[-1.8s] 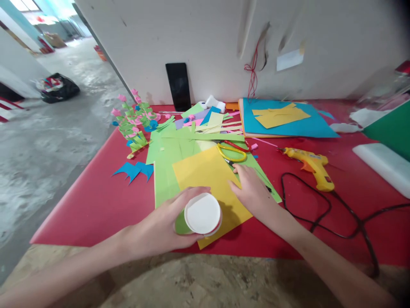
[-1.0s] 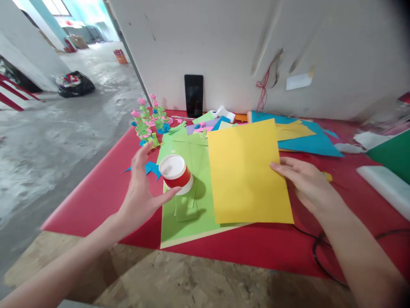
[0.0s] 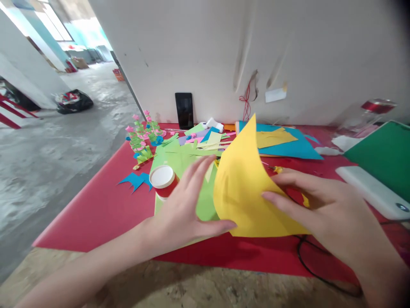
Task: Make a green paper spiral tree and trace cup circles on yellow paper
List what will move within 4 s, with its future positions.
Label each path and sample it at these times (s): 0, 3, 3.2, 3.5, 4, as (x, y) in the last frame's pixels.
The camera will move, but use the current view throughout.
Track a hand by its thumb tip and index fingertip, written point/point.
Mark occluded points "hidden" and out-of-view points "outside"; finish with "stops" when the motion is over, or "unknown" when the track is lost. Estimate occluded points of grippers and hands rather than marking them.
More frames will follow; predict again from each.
yellow paper sheet: (249, 190) (224, 278) (221, 273) (218, 265) (211, 245)
left hand: (230, 219)/(217, 158) (237, 251)/(215, 254) (237, 249)/(208, 247) (212, 243)/(193, 255) (181, 231)/(159, 245)
right hand: (264, 195)/(265, 190) (231, 241)/(243, 255) (239, 233)/(246, 239) (242, 231)/(247, 240) (230, 210)/(247, 217)

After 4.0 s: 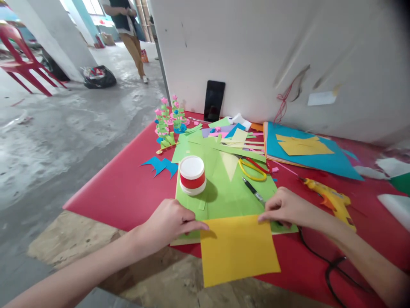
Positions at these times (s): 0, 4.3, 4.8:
red and white paper cup: (192, 175) (207, 166) (204, 164)
yellow paper sheet: (237, 248) (237, 235) (236, 235)
left hand: (207, 226)/(182, 236) (202, 158)/(201, 157) (206, 212)/(211, 209)
right hand: (258, 216)/(275, 226) (349, 137)/(330, 137) (257, 226)/(250, 208)

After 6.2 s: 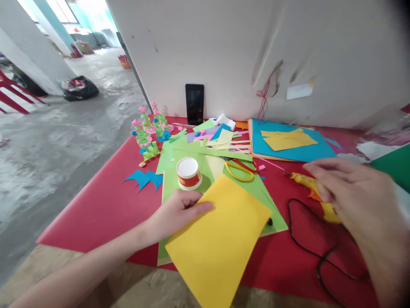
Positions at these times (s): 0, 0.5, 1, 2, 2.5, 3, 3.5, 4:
yellow paper sheet: (218, 240) (227, 234) (250, 211) (247, 220) (242, 217) (238, 207) (239, 211) (238, 268)
left hand: (215, 206)/(202, 220) (221, 211)/(213, 219) (223, 195)/(224, 203) (225, 198)/(218, 208) (230, 207)/(227, 207) (224, 197)/(221, 205) (224, 199)/(212, 212) (224, 247)/(209, 251)
right hand: (297, 171)/(298, 164) (312, 161)/(310, 161) (268, 193)/(257, 181) (286, 185)/(270, 176) (239, 204)/(234, 199) (248, 199)/(245, 189) (249, 201)/(245, 192) (234, 241)/(243, 258)

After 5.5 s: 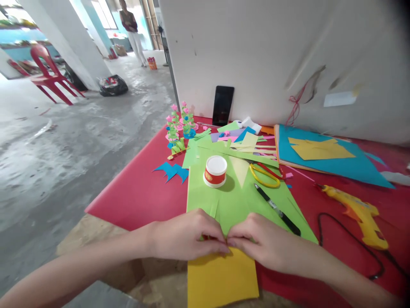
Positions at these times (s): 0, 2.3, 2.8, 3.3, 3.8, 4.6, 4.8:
red and white paper cup: (215, 171) (215, 171) (215, 164) (217, 204) (226, 210) (210, 209) (209, 210)
yellow paper sheet: (222, 275) (207, 215) (207, 215) (207, 215) (207, 215) (207, 215) (226, 216)
left hand: (227, 252)/(230, 259) (202, 187)/(209, 157) (213, 179)/(211, 154) (212, 207)/(222, 197) (222, 224)/(246, 202) (208, 222)/(228, 195) (207, 222)/(225, 191)

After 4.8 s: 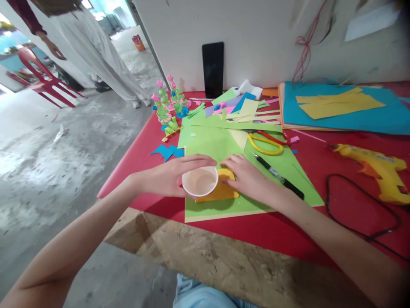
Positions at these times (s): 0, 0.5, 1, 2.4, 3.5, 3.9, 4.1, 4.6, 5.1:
red and white paper cup: (200, 182) (201, 148) stops
yellow paper sheet: (222, 187) (220, 190) (237, 209) (252, 202) (245, 200) (245, 196) (249, 207) (253, 246) (262, 239)
left hand: (199, 193)/(215, 162) (206, 161)/(200, 127) (223, 185)/(208, 201) (240, 193)/(249, 190) (226, 189)/(240, 209) (232, 193)/(247, 190) (240, 200)/(248, 195) (241, 203)/(238, 212) (236, 209)/(235, 211)
right hand: (225, 178)/(220, 169) (230, 178)/(231, 179) (252, 197)/(251, 199) (261, 178)/(257, 189) (271, 187)/(262, 204) (264, 184)/(251, 175) (259, 190)/(253, 196) (257, 217)/(252, 226) (267, 216)/(264, 222)

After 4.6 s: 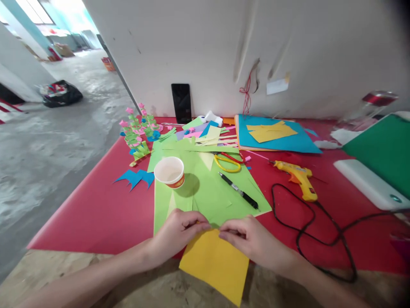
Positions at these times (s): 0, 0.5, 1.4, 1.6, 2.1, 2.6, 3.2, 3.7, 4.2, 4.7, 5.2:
red and white paper cup: (170, 173) (170, 173) (170, 173) (170, 173) (170, 173) (170, 173) (171, 172) (214, 193) (215, 196) stops
yellow paper sheet: (216, 262) (224, 254) (221, 224) (222, 224) (218, 222) (218, 222) (217, 207) (222, 214) stops
right hand: (220, 233)/(217, 243) (229, 230)/(229, 237) (225, 234)/(223, 211) (227, 237)/(230, 211) (228, 237)/(231, 210) (230, 236)/(231, 210) (227, 218)/(229, 198) (228, 218)/(231, 198) (229, 221)/(236, 197) (244, 216)/(247, 201) (246, 221)/(237, 220)

